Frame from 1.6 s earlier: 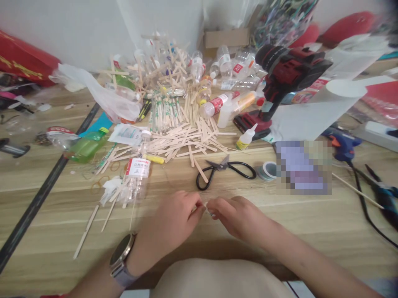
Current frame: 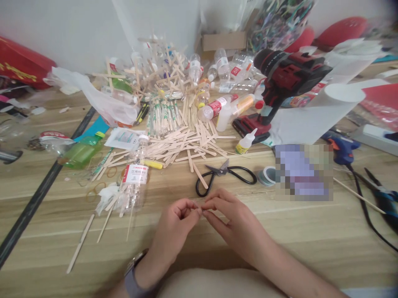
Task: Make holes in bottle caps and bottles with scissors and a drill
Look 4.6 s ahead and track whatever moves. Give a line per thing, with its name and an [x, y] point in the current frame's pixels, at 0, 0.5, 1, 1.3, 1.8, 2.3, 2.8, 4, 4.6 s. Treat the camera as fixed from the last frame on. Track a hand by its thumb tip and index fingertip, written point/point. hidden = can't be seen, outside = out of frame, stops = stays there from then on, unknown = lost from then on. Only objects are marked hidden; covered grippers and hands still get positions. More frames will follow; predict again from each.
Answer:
white plastic bottle-cap ring with thin band tied on: [203, 211] [203, 223] [206, 218] [204, 217] [204, 210] [206, 215] [205, 214] [208, 220] [210, 237]
left hand: [200, 208]/[199, 215] [200, 225]/[200, 228] [198, 215]/[203, 217] [200, 219]/[202, 220] [206, 211]/[200, 215] [203, 210]/[203, 215] [202, 209]/[201, 213] [204, 215]/[203, 220] [206, 224]/[209, 233]
right hand: [206, 211]/[199, 212] [209, 221]/[208, 233] [210, 213]/[210, 223] [210, 213]/[205, 218] [208, 207]/[202, 211] [215, 206]/[212, 214] [214, 206]/[213, 213] [219, 209]/[225, 228] [222, 210]/[223, 230]

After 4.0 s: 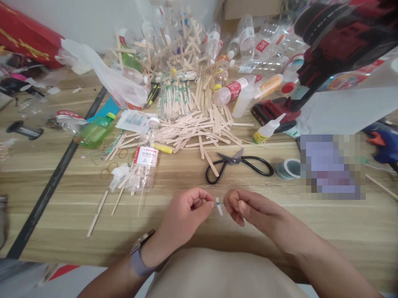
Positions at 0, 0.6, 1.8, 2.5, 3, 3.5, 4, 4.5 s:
white plastic bottle-cap ring with thin band tied on: [219, 207] [221, 224] [219, 210] [216, 212] [215, 215] [215, 231] [212, 222] [211, 210]
left hand: [215, 202]/[213, 206] [217, 211]/[219, 219] [217, 214]/[218, 218] [217, 220]/[214, 217] [210, 222]/[213, 230] [211, 221]/[211, 225] [206, 222]/[215, 232] [205, 209]/[206, 218]
right hand: [234, 197]/[237, 216] [237, 198]/[236, 219] [231, 220]/[232, 231] [228, 216]/[226, 227] [224, 212]/[224, 229] [225, 205]/[228, 226] [227, 214]/[230, 236] [225, 207]/[219, 220]

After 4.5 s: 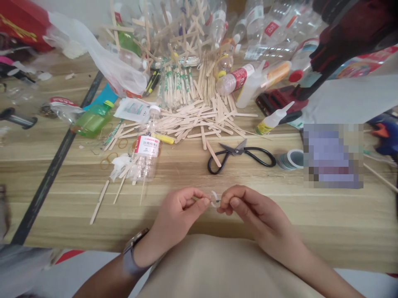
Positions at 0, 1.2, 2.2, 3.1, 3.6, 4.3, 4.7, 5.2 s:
white plastic bottle-cap ring with thin band tied on: [215, 199] [214, 191] [214, 192] [220, 171] [212, 180] [212, 188] [212, 185] [213, 193]
left hand: [209, 198]/[209, 206] [217, 198]/[215, 202] [207, 190]/[209, 198] [216, 182]/[216, 183] [213, 187]/[218, 188] [209, 194]/[209, 201] [208, 195]/[207, 201] [208, 200]/[203, 208]
right hand: [230, 195]/[223, 208] [228, 202]/[217, 195] [227, 199]/[209, 187] [227, 183]/[217, 185] [220, 189]/[221, 190] [221, 195]/[222, 197] [226, 194]/[222, 201] [223, 202]/[217, 212]

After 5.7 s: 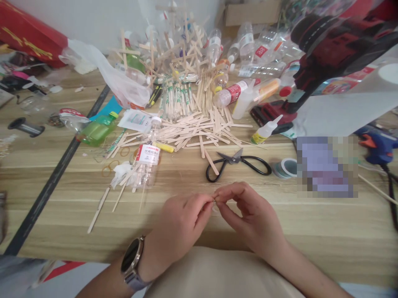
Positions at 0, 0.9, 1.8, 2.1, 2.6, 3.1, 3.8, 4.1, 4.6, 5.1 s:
white plastic bottle-cap ring with thin band tied on: [215, 207] [211, 203] [213, 199] [210, 199] [204, 197] [210, 209] [212, 201] [212, 211] hidden hidden
left hand: [207, 202]/[211, 203] [208, 208]/[209, 212] [209, 201]/[208, 204] [207, 199]/[204, 204] [197, 188]/[198, 195] [200, 199]/[207, 202] [201, 200]/[205, 201] [205, 203]/[195, 218] [212, 213]/[208, 227] [211, 213]/[207, 228]
right hand: [221, 201]/[219, 199] [218, 199]/[217, 201] [226, 200]/[221, 200] [221, 200]/[218, 197] [239, 192]/[236, 200] [233, 196]/[232, 207] [232, 198]/[232, 213] [227, 205]/[227, 219] [223, 208]/[220, 220] [224, 210]/[221, 222]

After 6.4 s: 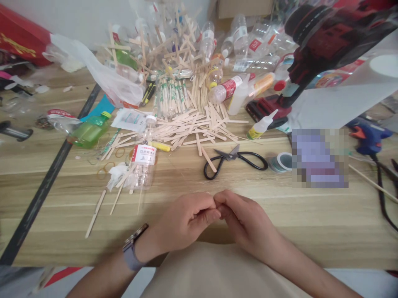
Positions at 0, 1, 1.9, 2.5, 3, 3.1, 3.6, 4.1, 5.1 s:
white plastic bottle-cap ring with thin band tied on: hidden hidden [218, 193] [210, 192] [212, 193] [212, 195] [213, 204] [216, 210] [220, 206]
left hand: [221, 208]/[206, 225] [223, 210]/[210, 224] [213, 208]/[213, 202] [211, 188]/[206, 202] [211, 191]/[209, 207] [213, 193]/[209, 209] [214, 207]/[213, 211] [209, 204]/[211, 207] [212, 203]/[210, 213]
right hand: [222, 205]/[221, 218] [227, 205]/[219, 214] [234, 193]/[232, 201] [228, 200]/[229, 209] [221, 203]/[221, 210] [221, 202]/[220, 209] [218, 200]/[216, 206] [216, 199]/[216, 207] [222, 193]/[217, 197]

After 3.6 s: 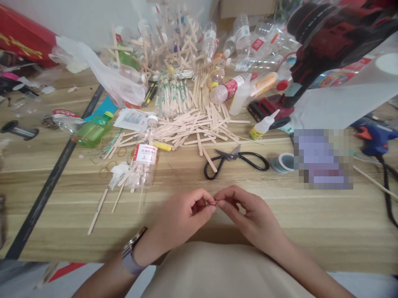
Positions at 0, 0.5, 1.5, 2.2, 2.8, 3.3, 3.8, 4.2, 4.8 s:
white plastic bottle-cap ring with thin band tied on: [213, 204] [216, 209] [220, 206] [217, 204] [213, 203] [215, 206] [214, 201] [216, 211] [209, 214]
left hand: [214, 207]/[213, 211] [209, 203]/[210, 207] [212, 202]/[209, 212] [216, 199]/[209, 205] [200, 196]/[185, 213] [210, 195]/[195, 209] [208, 190]/[197, 209] [213, 191]/[203, 213] [212, 192]/[203, 214]
right hand: [217, 200]/[216, 205] [216, 199]/[216, 206] [222, 193]/[217, 197] [227, 199]/[226, 209] [240, 192]/[239, 209] [226, 207]/[229, 224] [220, 203]/[214, 202] [221, 202]/[218, 213] [222, 207]/[217, 217]

